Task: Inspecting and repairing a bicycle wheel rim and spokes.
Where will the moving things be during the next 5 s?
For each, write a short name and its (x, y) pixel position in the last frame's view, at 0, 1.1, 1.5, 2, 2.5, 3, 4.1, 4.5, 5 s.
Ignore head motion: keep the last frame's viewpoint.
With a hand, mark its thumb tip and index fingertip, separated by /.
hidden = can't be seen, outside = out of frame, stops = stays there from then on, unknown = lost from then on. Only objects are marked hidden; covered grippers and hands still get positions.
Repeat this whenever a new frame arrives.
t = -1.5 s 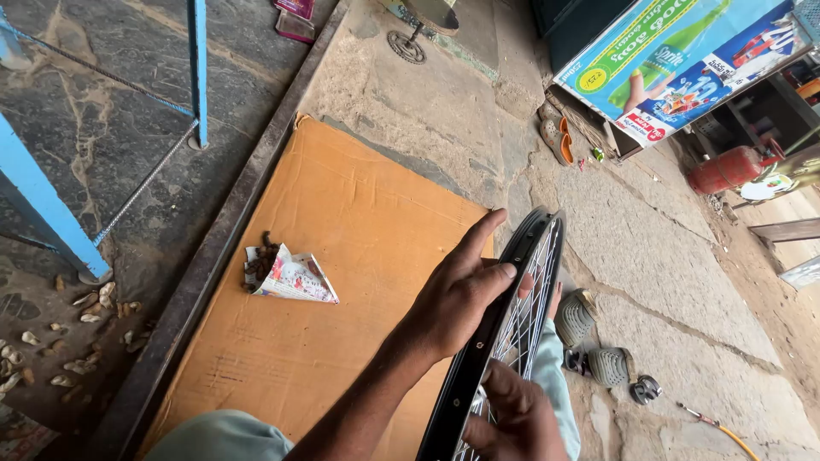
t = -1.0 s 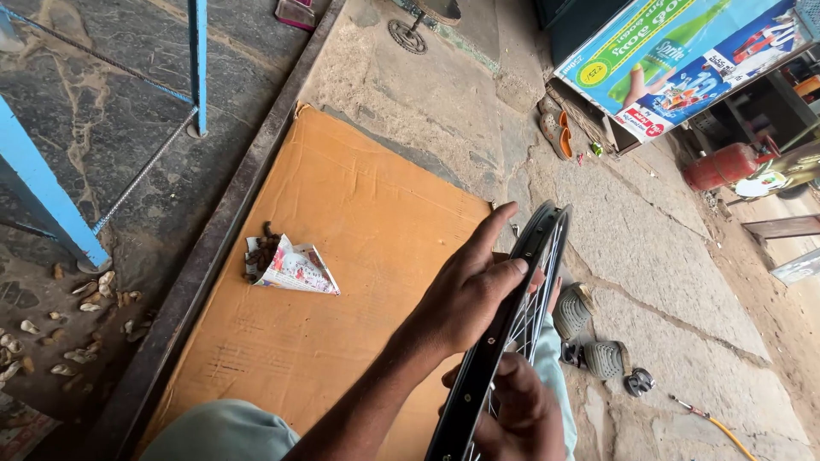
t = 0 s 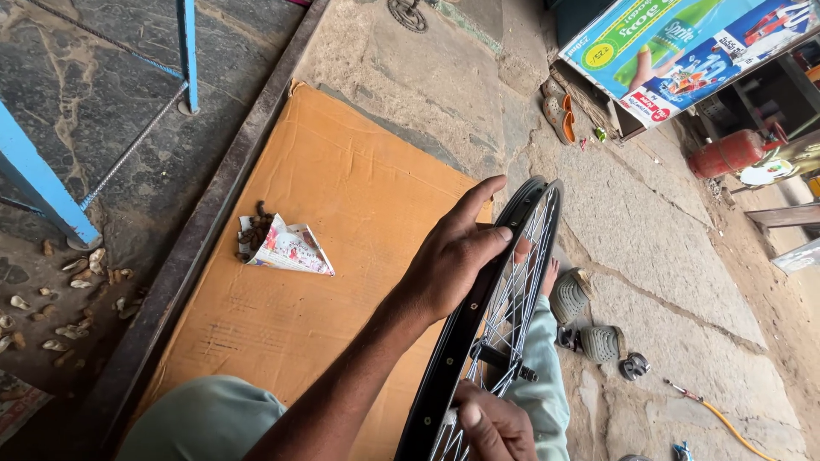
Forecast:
round metal spoke wrench: (454, 416) (452, 426) (452, 412) (449, 423) (453, 417) (450, 415) (460, 407) (459, 415) (478, 383)
right hand: (472, 412)/(449, 393) (455, 450)/(467, 413) (444, 428)/(464, 381) (428, 422)/(426, 391) (456, 440)/(470, 413) (418, 414)/(427, 362) (449, 429)/(447, 393) (449, 438)/(427, 390) (473, 398)/(478, 379)

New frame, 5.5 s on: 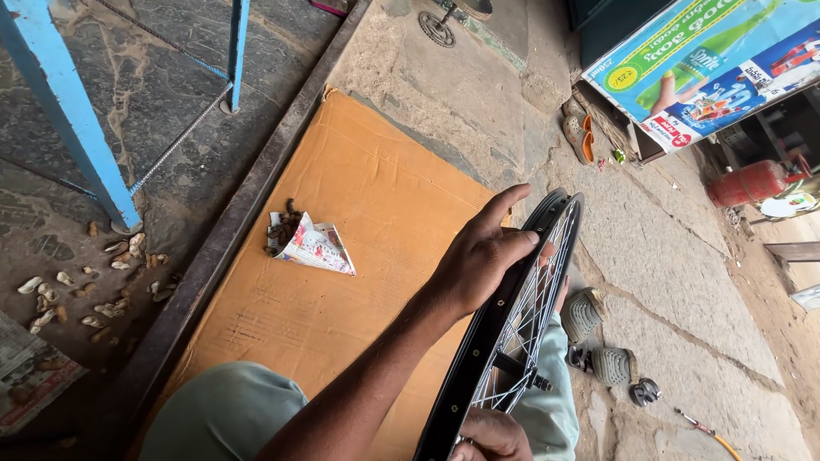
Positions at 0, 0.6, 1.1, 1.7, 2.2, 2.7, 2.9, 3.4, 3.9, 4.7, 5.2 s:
round metal spoke wrench: (464, 442) (468, 340) (477, 357) (502, 363) (489, 392) (486, 401) hidden hidden hidden (484, 386) (448, 404)
left hand: (529, 237)/(527, 191) (525, 243)/(527, 203) (539, 246)/(539, 209) (553, 258)/(560, 224) (538, 243)/(547, 208) (535, 248)/(548, 206) (527, 246)/(535, 199) (534, 255)/(536, 198) (539, 253)/(541, 199) (522, 246)/(525, 194) (498, 225)/(507, 184)
right hand: (456, 451)/(444, 426) (470, 355)/(480, 328) (442, 360)/(440, 331) (474, 371)/(476, 334) (495, 412)/(482, 375) (438, 380)/(440, 354) (457, 420)/(451, 374) (503, 395)/(466, 389) (503, 412)/(485, 377) (476, 397)/(473, 369) (456, 406)/(450, 381)

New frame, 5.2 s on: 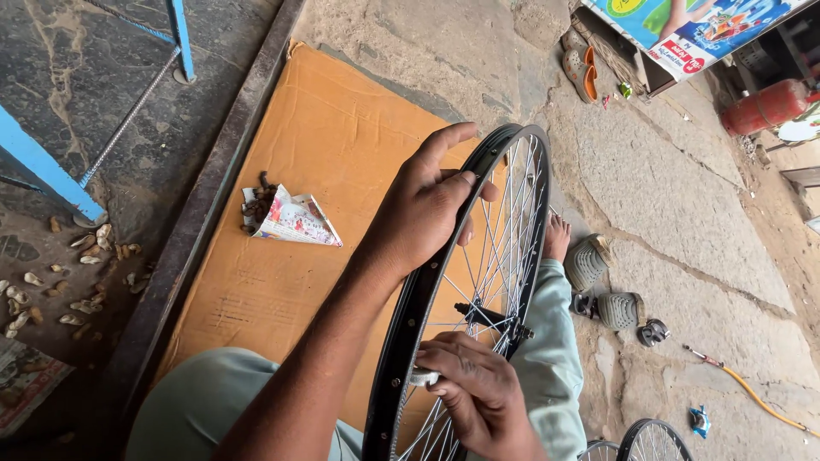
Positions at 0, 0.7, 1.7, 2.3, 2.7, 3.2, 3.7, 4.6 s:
black spoked bicycle wheel: (471, 301) (465, 297) (460, 296) (449, 311) (453, 312) (462, 307) (473, 302) (474, 305)
round metal spoke wrench: (424, 376) (408, 356) (431, 303) (431, 304) (438, 314) (451, 319) (473, 318) (469, 319)
left hand: (467, 179)/(476, 131) (447, 171)/(454, 128) (459, 177)/(475, 144) (459, 176)/(468, 137) (459, 176)/(465, 137) (474, 179)/(479, 133) (488, 191)/(492, 142) (485, 189)/(491, 144)
right hand: (433, 378)/(426, 352) (396, 369)/(396, 336) (430, 331)/(431, 297) (444, 307)/(435, 277) (428, 327)/(406, 301) (441, 337)/(437, 306) (430, 331)/(451, 304) (459, 342)/(484, 296)

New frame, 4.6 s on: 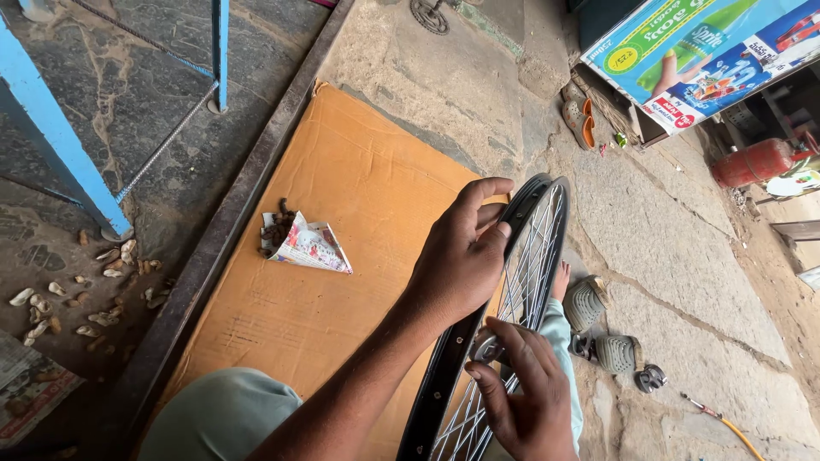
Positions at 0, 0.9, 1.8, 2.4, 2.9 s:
black spoked bicycle wheel: (493, 333) (576, 346) (573, 342) (543, 351) (539, 310)
round metal spoke wrench: (484, 347) hidden hidden (531, 340) hidden
left hand: (506, 224)/(513, 184) (482, 267)/(487, 253) (429, 258)/(431, 262) (504, 323)/(506, 307) (326, 272)/(305, 205)
right hand: (475, 369)/(499, 325) (569, 376)/(559, 366) (512, 330)/(509, 320) (525, 355)/(513, 324) (520, 362)/(509, 352)

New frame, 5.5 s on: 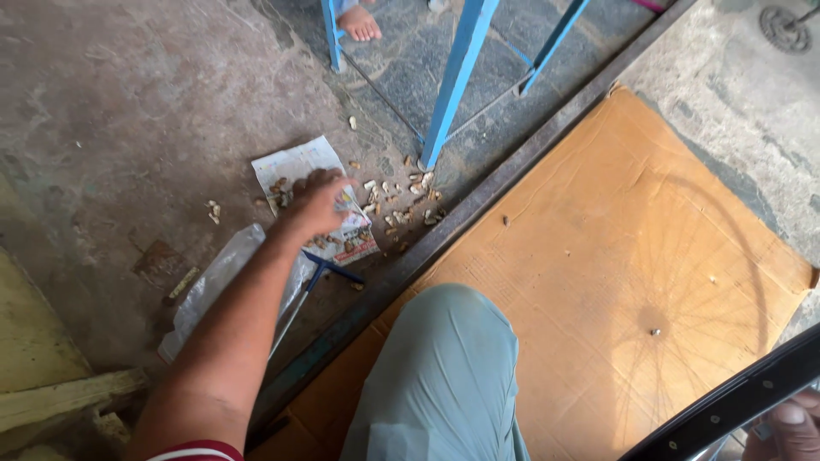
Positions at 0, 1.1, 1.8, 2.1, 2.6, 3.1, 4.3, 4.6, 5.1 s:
black spoked bicycle wheel: hidden (757, 389) (775, 392) (744, 417) (749, 405) (744, 398) (746, 393) (748, 398) (749, 411)
round metal spoke wrench: hidden hidden hidden hidden (708, 403) (701, 391) (717, 396) (705, 402) (731, 425)
printed paper cone: (341, 202) (286, 150) (187, 114) hidden hidden hidden hidden hidden hidden
left hand: (346, 210)/(353, 189) (297, 132)/(291, 121) (725, 219)/(730, 206) outside outside outside outside outside outside

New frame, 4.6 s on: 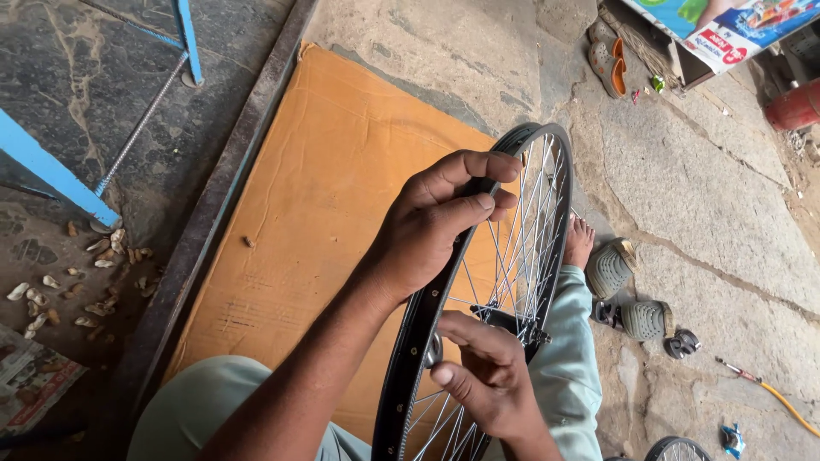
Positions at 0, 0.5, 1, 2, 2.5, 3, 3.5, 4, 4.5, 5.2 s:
black spoked bicycle wheel: (480, 305) (487, 313) (494, 315) (528, 320) (515, 327) (414, 322) stops
round metal spoke wrench: (432, 350) (448, 364) (455, 373) hidden hidden (243, 408) (357, 426) (388, 417) (396, 411) hidden
single peanut in its shell: (249, 241) (249, 241) (249, 241) (297, 276) (322, 295) (274, 340) (400, 384) (441, 400) (445, 399) (436, 367)
left hand: (487, 200)/(509, 172) (506, 213)/(522, 175) (506, 211)/(522, 177) (309, 287)/(297, 281) (332, 287)/(322, 283) (254, 360)/(280, 347) (391, 383)/(398, 394) (439, 409)/(439, 398) (438, 404)/(438, 388) (421, 410)/(440, 376)
right hand: (433, 353)/(430, 331) (445, 384)/(451, 362) (448, 370)/(437, 358) (522, 366)/(524, 346) (489, 373)/(487, 356) (288, 355)/(289, 343) (406, 398)/(401, 377) (441, 407)/(437, 392) (452, 403)/(449, 390) (448, 377)/(435, 357)

